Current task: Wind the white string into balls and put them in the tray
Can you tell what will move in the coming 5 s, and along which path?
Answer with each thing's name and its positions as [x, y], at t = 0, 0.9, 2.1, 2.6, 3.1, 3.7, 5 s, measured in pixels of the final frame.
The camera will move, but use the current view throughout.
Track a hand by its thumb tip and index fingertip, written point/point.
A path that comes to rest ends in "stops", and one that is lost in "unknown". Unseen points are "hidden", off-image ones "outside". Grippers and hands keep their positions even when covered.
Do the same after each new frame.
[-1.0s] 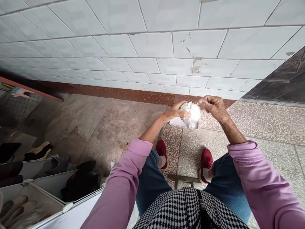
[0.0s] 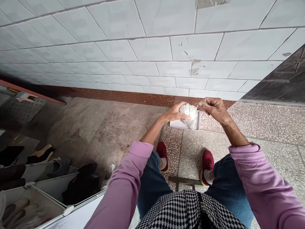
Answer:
large ball of white string: [189, 113] [180, 99] [187, 102] [189, 113] [195, 119] [183, 106] [195, 116]
left hand: [190, 119]/[190, 106] [185, 102]/[179, 94] [187, 99]/[189, 98] [190, 118]/[190, 105] [192, 121]/[198, 112] [187, 109]/[185, 99] [194, 121]/[200, 111]
right hand: [196, 103]/[203, 110] [186, 113]/[191, 119] [192, 110]/[196, 116] [199, 104]/[203, 111] [195, 106]/[200, 110] [194, 111]/[198, 115] [198, 104]/[207, 109]

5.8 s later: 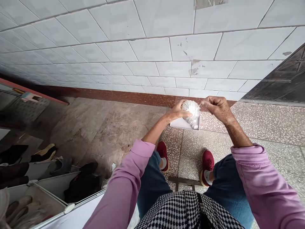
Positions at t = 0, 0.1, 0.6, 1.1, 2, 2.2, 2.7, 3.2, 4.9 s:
large ball of white string: [190, 111] [194, 113] [198, 111] [183, 99] [197, 109] [195, 103] [196, 101] hidden [190, 101]
left hand: [192, 115]/[190, 102] [194, 118]/[196, 106] [198, 111]/[200, 106] [189, 99]/[180, 93] [196, 101]/[200, 100] [193, 94]/[196, 94] [190, 93]/[200, 100] unknown
right hand: [199, 103]/[207, 110] [198, 102]/[208, 109] [200, 100]/[206, 107] [187, 112]/[191, 119] [202, 96]/[204, 105] [205, 94]/[206, 104] [201, 97]/[204, 106] [187, 114]/[188, 117] unknown

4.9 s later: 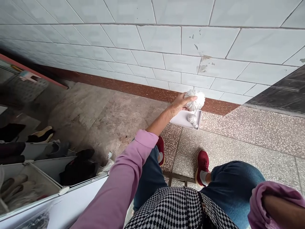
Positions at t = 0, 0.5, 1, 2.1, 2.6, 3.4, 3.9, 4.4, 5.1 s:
large ball of white string: [194, 100] [193, 99] [194, 97] [196, 103] [214, 120] [204, 101] [209, 114] [198, 114] [182, 113]
left hand: [197, 98]/[196, 96] [197, 96]/[194, 95] [195, 94]/[194, 93] [199, 101]/[196, 98] [214, 122]/[215, 112] [208, 107]/[203, 93] [213, 116]/[212, 109] unknown

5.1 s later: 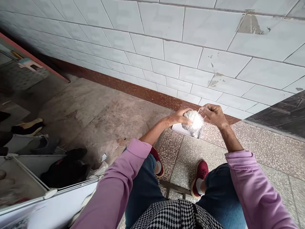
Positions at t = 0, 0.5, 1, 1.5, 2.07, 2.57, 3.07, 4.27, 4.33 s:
large ball of white string: [193, 121] [193, 111] [189, 104] [196, 117] [198, 122] [195, 122] [192, 109] [197, 114] [197, 114]
left hand: [193, 124]/[195, 114] [196, 112]/[194, 106] [194, 105]/[186, 98] [199, 119]/[198, 112] [200, 125]/[202, 119] [196, 125]/[197, 116] [191, 108]/[192, 103] [200, 113]/[198, 111] [201, 113]/[198, 110]
right hand: [199, 108]/[203, 114] [197, 108]/[199, 110] [189, 119]/[190, 124] [205, 112]/[210, 119] [203, 111]/[208, 117] [215, 105]/[220, 111] [189, 113]/[190, 121] [206, 105]/[208, 113] [206, 105]/[208, 113]

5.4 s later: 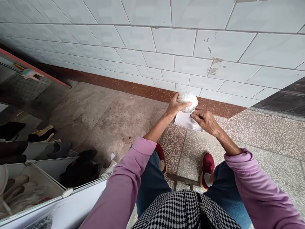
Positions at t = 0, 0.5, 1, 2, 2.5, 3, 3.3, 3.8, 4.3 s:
large ball of white string: [187, 102] [195, 117] [192, 111] [187, 99] [189, 101] [193, 103] [192, 103] [187, 99] [188, 97]
left hand: [192, 103]/[185, 96] [198, 120]/[198, 111] unknown
right hand: [191, 115]/[196, 121] [203, 107]/[213, 114] [204, 103]/[212, 109] [192, 113]/[192, 118] [196, 119]/[196, 122] [193, 126]/[190, 128] [190, 127]/[187, 129] [197, 116]/[195, 108] [191, 111]/[191, 116]

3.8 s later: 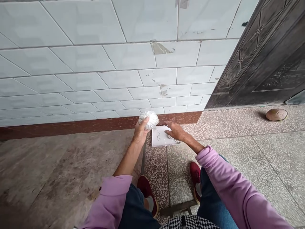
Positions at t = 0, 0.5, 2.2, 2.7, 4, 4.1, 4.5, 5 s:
large ball of white string: [149, 120] [149, 119] [165, 131] [159, 126] [150, 120] [150, 120] [159, 127] [165, 132]
left hand: [150, 117]/[149, 114] [150, 117]/[149, 115] [162, 133]/[167, 125] [155, 126]/[160, 120] [150, 119]/[148, 116] [151, 119]/[149, 116] [163, 131]/[159, 119] [168, 135]/[166, 124]
right hand: [165, 132]/[162, 125] [158, 129]/[159, 134] [161, 119]/[167, 122] [162, 123]/[166, 124] [159, 132]/[162, 137] [159, 133]/[162, 138] [163, 125]/[170, 129] [163, 125]/[170, 128]

